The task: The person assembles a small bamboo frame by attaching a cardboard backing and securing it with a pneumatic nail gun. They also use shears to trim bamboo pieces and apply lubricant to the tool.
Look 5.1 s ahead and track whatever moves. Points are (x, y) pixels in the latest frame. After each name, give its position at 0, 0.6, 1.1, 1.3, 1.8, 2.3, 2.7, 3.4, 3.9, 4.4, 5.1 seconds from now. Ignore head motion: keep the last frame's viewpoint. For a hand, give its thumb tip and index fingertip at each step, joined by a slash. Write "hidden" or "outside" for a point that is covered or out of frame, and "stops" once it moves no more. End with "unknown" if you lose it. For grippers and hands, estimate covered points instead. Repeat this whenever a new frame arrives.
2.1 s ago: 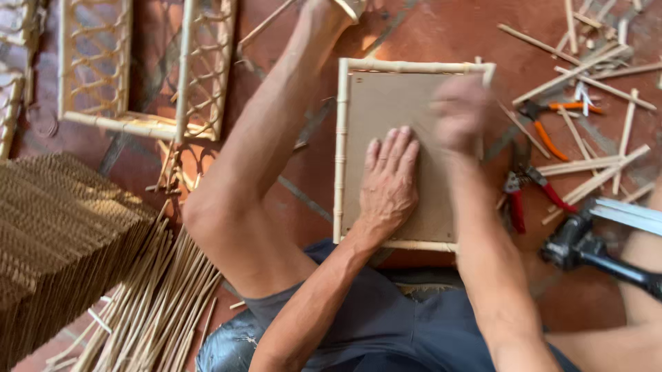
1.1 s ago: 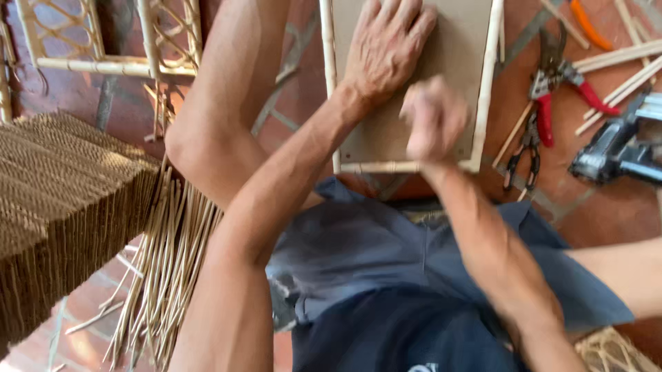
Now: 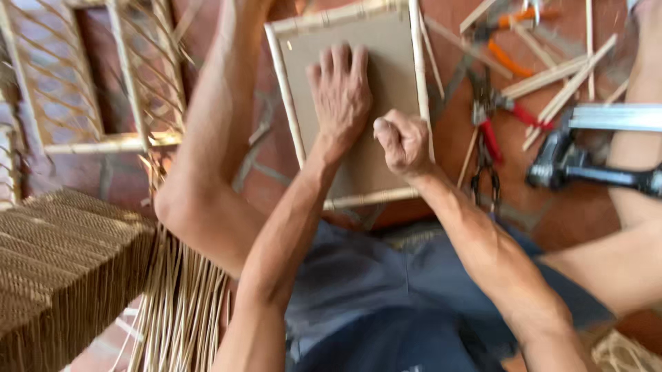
bamboo basket frame with cardboard backing: (350, 103) (351, 105) (364, 111) (365, 111) (358, 112) stops
black pneumatic nail gun: (590, 155) (590, 155) (590, 155) (590, 155) (590, 155) (590, 155) (590, 155) (614, 152) (524, 164) (437, 56) (461, 50)
short bamboo strip: (546, 77) (545, 75) outside (337, 27) (347, 25) stops
left hand: (357, 73)/(359, 54) (365, 58)/(347, 33) (375, 63)/(348, 33) (372, 62)/(330, 29) (371, 60)/(337, 21) (373, 60)/(352, 20) (377, 60)/(362, 19) (378, 54)/(364, 13) (377, 57)/(364, 16) (379, 56)/(366, 17) (369, 62)/(377, 15)
right hand: (380, 119)/(383, 134) (530, 71)/(529, 78) (403, 9)/(405, 3) (346, 29)/(344, 26) outside (410, 14)/(414, 6) (417, 11)/(419, 1) (589, 174)/(596, 154) (564, 192)/(547, 134) (457, 67)/(446, 45) (469, 44)/(459, 32)

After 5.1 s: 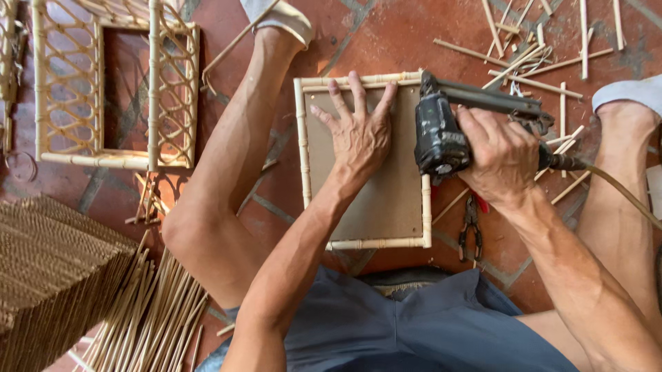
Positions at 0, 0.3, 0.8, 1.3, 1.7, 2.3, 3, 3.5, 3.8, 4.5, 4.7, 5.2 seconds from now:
bamboo basket frame with cardboard backing: (364, 160) (363, 159) (363, 160) (365, 160) (366, 160) (369, 160) (365, 161) (370, 157) (364, 177) (372, 187) (372, 187) (415, 176)
black pneumatic nail gun: (471, 132) (462, 137) (456, 137) (429, 136) (402, 135) (377, 135) (354, 135) (513, 270) (489, 282) (487, 282) (494, 284) (501, 290)
short bamboo strip: (362, 86) (363, 86) (363, 85) (363, 86) (364, 87) (367, 85) (365, 84) (375, 81) (332, 101) hidden hidden hidden
left hand: (379, 120)/(392, 83) (378, 118)/(391, 81) (380, 118)/(388, 84) (362, 119)/(358, 82) (352, 114)/(344, 77) (329, 116)/(315, 78) (314, 115)/(293, 84) (344, 110)/(335, 71) (321, 123)/(306, 120) (368, 269)/(375, 267) (338, 248)/(341, 250) (415, 197)/(398, 147)
right hand: (469, 121)/(462, 110) (453, 138)/(449, 122) (441, 135)/(440, 119) (422, 142)/(419, 119) (416, 136)/(402, 119) (389, 140)/(377, 119) (365, 139)/(355, 118) (499, 294)/(492, 245) (481, 286)/(474, 260) (476, 297)/(473, 265) (473, 293)/(477, 257) (492, 174)/(495, 154)

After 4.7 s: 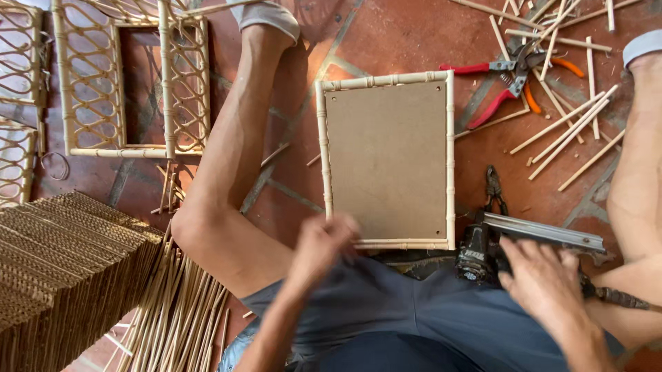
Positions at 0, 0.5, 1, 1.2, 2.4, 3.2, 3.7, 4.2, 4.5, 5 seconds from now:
bamboo basket frame with cardboard backing: (387, 160) (429, 141) (521, 122) (540, 133) (379, 157) (380, 153) (386, 162) (379, 155) stops
short bamboo strip: (313, 160) (313, 160) (313, 160) (326, 146) (382, 80) (377, 77) (373, 89) (373, 81) stops
left hand: (354, 225)/(358, 228) (429, 160)/(407, 107) (374, 140)/(360, 107) (346, 119)/(349, 91) (380, 92)/(395, 75) (391, 97)/(399, 76) (402, 106)/(407, 80) (393, 97)/(404, 77) (387, 91)/(402, 77) (390, 92)/(401, 80)
right hand: (499, 266)/(502, 229) (513, 136)/(516, 116) (618, 156)/(603, 143) (624, 183)/(615, 177) (437, 129)/(444, 130) (399, 109)/(393, 125) (404, 114)/(397, 130) (424, 116)/(418, 125) (488, 86)/(476, 94) (455, 84)/(444, 102)

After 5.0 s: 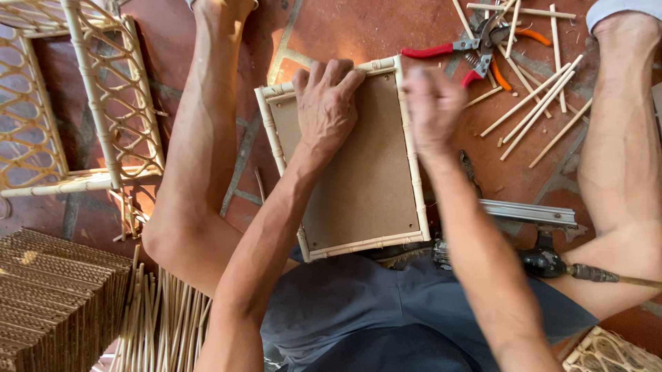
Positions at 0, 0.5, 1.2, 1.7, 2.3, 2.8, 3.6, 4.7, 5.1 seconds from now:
bamboo basket frame with cardboard backing: (344, 157) (342, 159) (344, 163) (346, 165) (344, 164) (344, 164) (355, 161) (352, 154) (360, 155)
black pneumatic nail gun: (517, 243) (496, 245) (450, 147) (433, 128) (402, 137) (379, 138) (335, 143) (490, 239) (490, 226)
short bamboo strip: (331, 85) (332, 86) (331, 87) (333, 86) (334, 83) (334, 83) (343, 76) hidden hidden
left hand: (350, 89)/(361, 76) (349, 89)/(361, 73) (350, 90)/(362, 75) (350, 90)/(363, 73) (320, 71)/(301, 31) (278, 77)/(260, 48) (276, 87)/(285, 88) (341, 102)/(342, 89) (148, 166)/(148, 163)
right hand: (417, 75)/(408, 94) (472, 258)/(477, 218) (442, 160)/(452, 135) (428, 138)/(431, 128) (397, 139)/(397, 126) (382, 144)/(377, 134) (338, 150)/(338, 150) (476, 253)/(474, 218) (476, 259)/(472, 213)

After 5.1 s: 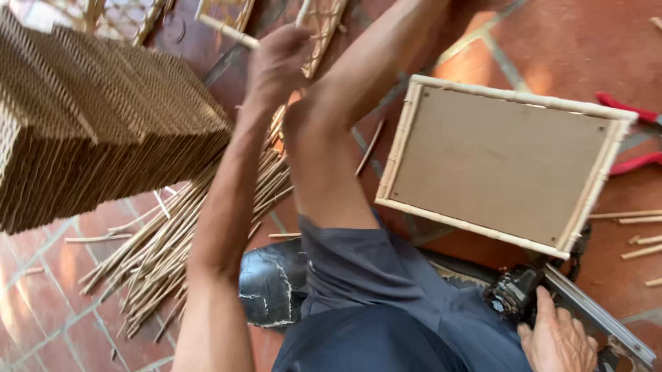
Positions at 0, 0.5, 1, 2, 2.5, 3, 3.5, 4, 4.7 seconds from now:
black pneumatic nail gun: (553, 310) (561, 296) (547, 295) (532, 294) (524, 297) (569, 328) stops
pair of long bamboo sticks: hidden hidden hidden hidden (250, 202) (277, 239) (385, 210) (406, 226) (396, 224)
left hand: (315, 60)/(317, 57) (267, 211)/(261, 201) (247, 197)/(254, 190) (270, 206)/(260, 196) (264, 194)/(263, 190) (275, 250)/(280, 250) (348, 211)/(360, 199) (383, 226)/(392, 217) (410, 228)/(413, 217)
right hand: (519, 329)/(545, 287) (552, 327)/(577, 280) (553, 305)/(575, 270) (518, 284)/(538, 259) (507, 279)/(525, 255) (325, 269)/(321, 243) (472, 212)/(486, 216) (466, 236)/(483, 231) (489, 234)/(498, 229)

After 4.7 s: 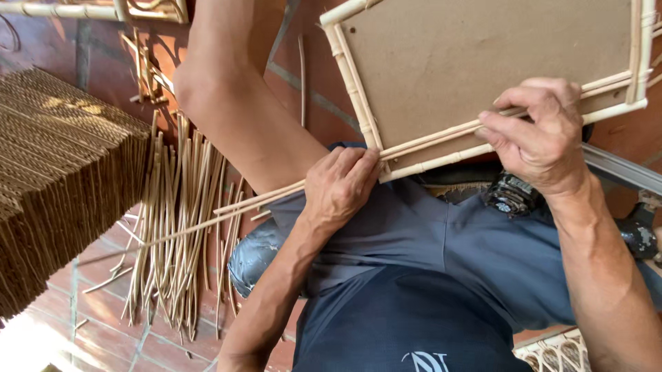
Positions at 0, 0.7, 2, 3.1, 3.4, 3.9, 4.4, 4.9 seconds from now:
bamboo basket frame with cardboard backing: (491, 67) (491, 67) (491, 67) (491, 67) (491, 67) (491, 67) (491, 67) (510, 52)
red-handled shears: hidden hidden outside (490, 175) (457, 174) (452, 166) outside outside
pair of long bamboo sticks: (362, 165) (381, 154) (379, 86) (417, 111) (410, 118) (248, 179) (172, 194) hidden
left hand: (380, 163)/(376, 150) (379, 159)/(371, 154) (345, 114)/(336, 105) (426, 113)/(417, 110) (425, 120)/(416, 112) (354, 128)/(357, 116) (243, 46)/(227, 22) outside
right hand: (475, 130)/(483, 121) (495, 122)/(504, 112) (636, 2)/outside (465, 193)/(481, 142) (439, 192)/(455, 145) (440, 177)/(453, 170) outside (570, 98)/(594, 86)

